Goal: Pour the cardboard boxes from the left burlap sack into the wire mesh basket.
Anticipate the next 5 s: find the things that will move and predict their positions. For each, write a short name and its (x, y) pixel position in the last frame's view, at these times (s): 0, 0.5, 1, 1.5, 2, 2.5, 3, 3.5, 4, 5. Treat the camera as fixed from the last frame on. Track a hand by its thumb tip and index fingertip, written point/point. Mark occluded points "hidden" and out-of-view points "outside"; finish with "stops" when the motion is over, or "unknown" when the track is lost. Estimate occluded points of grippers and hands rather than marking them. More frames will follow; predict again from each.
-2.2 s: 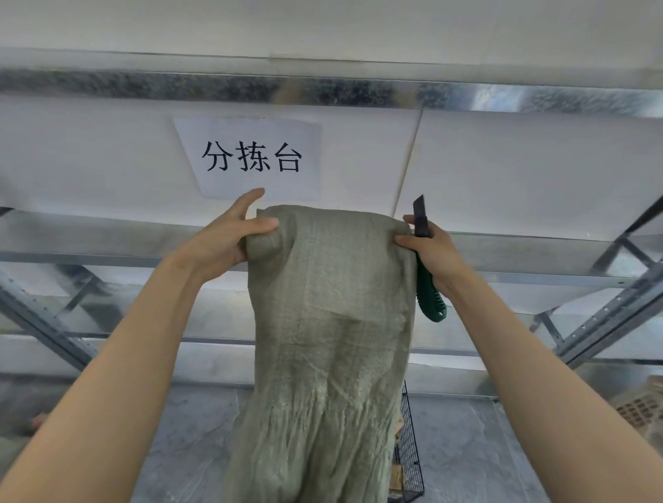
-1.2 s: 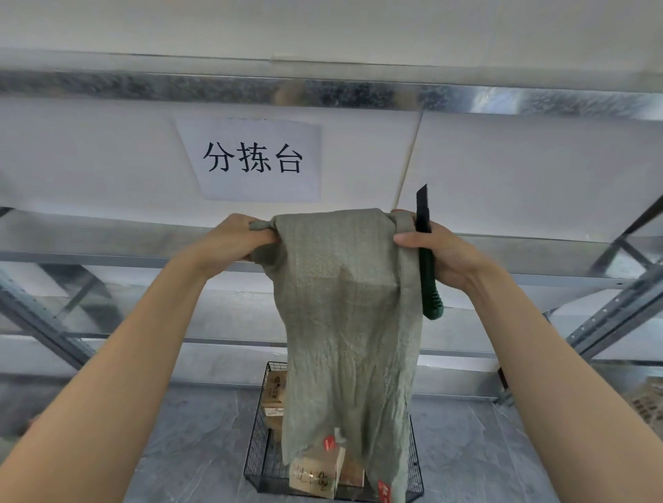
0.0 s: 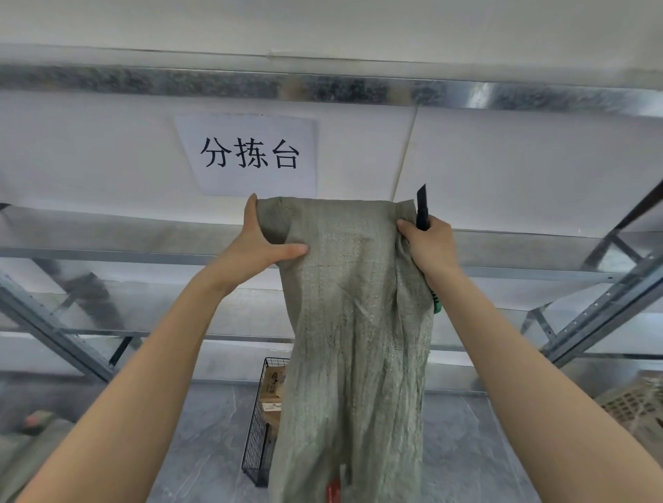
gray-green woven sack: (352, 342) (348, 319) (334, 344) (325, 325) (331, 317) (303, 327) (304, 317) (337, 313) (338, 286) (331, 294)
green utility knife: (425, 226) (434, 253) (426, 262) (428, 260) (431, 266) (424, 273) (406, 273) (421, 266) (422, 264) (428, 268)
left hand: (308, 248)/(257, 194) (282, 245)/(294, 201) (261, 244)/(277, 238) (297, 252)/(288, 223) (283, 244)/(283, 230) (269, 212)/(259, 202) (253, 205)/(237, 199) (298, 222)/(277, 180) (298, 262)/(302, 225) (279, 258)/(281, 247)
right hand: (401, 219)/(403, 230) (403, 220)/(407, 205) (380, 260)/(376, 219) (392, 240)/(406, 240) (400, 241)/(396, 242) (385, 231)/(384, 242) (370, 235)/(385, 218) (406, 229)/(412, 210) (414, 227)/(420, 206) (390, 247)/(403, 247)

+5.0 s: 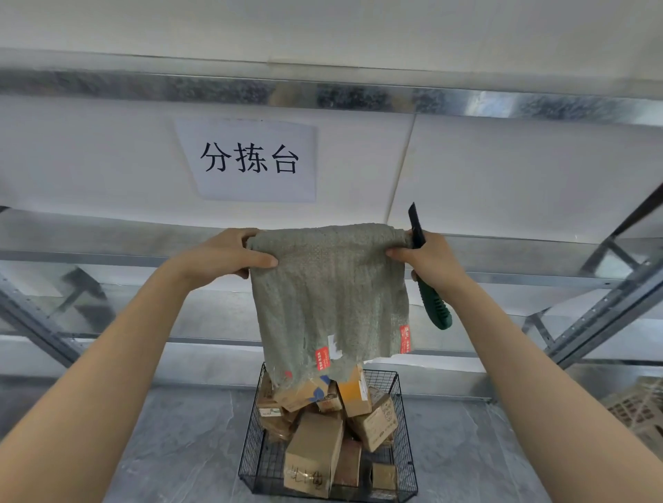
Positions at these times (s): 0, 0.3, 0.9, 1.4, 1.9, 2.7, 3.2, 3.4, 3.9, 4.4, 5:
gray-green woven sack: (329, 299) (333, 288) (338, 287) (350, 284) (352, 288) (326, 272) (313, 270) (311, 275) (310, 262) (251, 253) (11, 374)
green utility knife: (426, 274) (427, 272) (430, 269) (436, 236) (436, 257) (429, 294) (421, 281) (427, 270) (419, 257) (368, 246) (189, 300)
left hand: (278, 262)/(280, 252) (279, 238)/(284, 235) (282, 236)/(273, 204) (293, 259)/(317, 215) (303, 295)/(307, 228) (279, 247)/(270, 253) (277, 259)/(265, 261) (270, 284)/(280, 272) (239, 266)/(239, 265) (174, 266)/(182, 258) outside
right hand: (388, 252)/(401, 253) (392, 245)/(402, 245) (397, 237)/(410, 246) (408, 238)/(417, 240) (403, 245)/(407, 243) (378, 255)/(381, 272) (370, 267)/(375, 254) (385, 259)/(390, 253) (389, 253)/(389, 246) (335, 233)/(337, 228) (138, 298)/(144, 289)

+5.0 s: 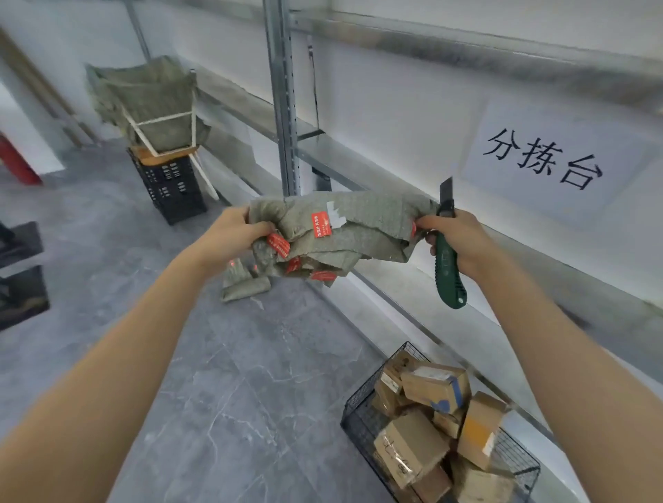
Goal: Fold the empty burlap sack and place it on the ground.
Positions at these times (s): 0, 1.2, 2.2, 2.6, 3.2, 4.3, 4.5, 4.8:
gray-green woven sack: (337, 230) (187, 186) (180, 147) (185, 153) (204, 174) (237, 274) (240, 279) (240, 280)
green utility knife: (446, 249) (273, 190) (236, 145) (232, 150) (245, 171) (266, 268) (267, 273) (267, 275)
left hand: (272, 231)/(278, 227) (131, 199)/(133, 188) (144, 157)/(145, 149) (152, 161)/(155, 156) (178, 181)/(179, 173) (218, 279)/(218, 279) (220, 286)/(221, 286) (221, 286)/(219, 286)
right hand: (415, 226)/(421, 222) (248, 176)/(255, 175) (220, 140)/(222, 137) (220, 146)/(221, 143) (234, 169)/(235, 166) (257, 267)/(258, 266) (259, 274)/(260, 272) (257, 272)/(259, 271)

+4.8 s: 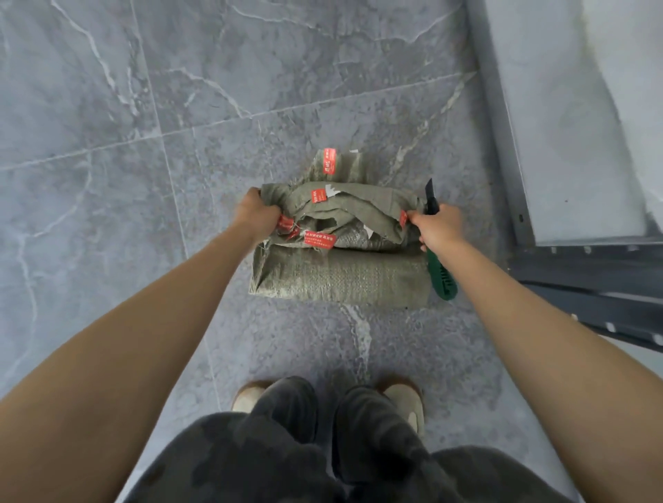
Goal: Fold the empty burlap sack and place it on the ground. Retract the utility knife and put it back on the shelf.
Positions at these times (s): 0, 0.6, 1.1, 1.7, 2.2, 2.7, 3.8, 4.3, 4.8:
green utility knife: (436, 247) (583, 330) hidden hidden hidden hidden hidden hidden hidden
left hand: (272, 214)/(267, 201) (204, 181)/(222, 195) unknown
right hand: (406, 210)/(417, 217) (522, 262)/(528, 270) unknown

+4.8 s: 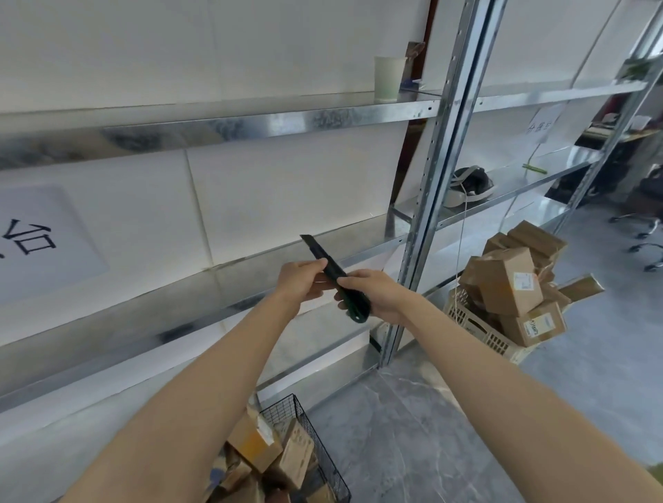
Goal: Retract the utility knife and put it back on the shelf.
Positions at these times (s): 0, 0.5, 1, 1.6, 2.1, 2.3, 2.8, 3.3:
green utility knife: (338, 279) (363, 243) (370, 232) (355, 221) (346, 228) (345, 229) (337, 227) (325, 235)
left hand: (325, 262)/(329, 267) (348, 231)/(352, 235) (356, 225)/(362, 230) (342, 214)/(349, 217) (330, 219)/(335, 223) (329, 221)/(332, 225) (325, 226)/(328, 230) (318, 235)/(320, 237)
right hand: (338, 283)/(336, 285) (373, 246)/(362, 252) (379, 231)/(374, 242) (352, 219)/(359, 232) (352, 230)/(347, 235) (354, 232)/(345, 236) (346, 236)/(345, 229) (337, 238)/(333, 237)

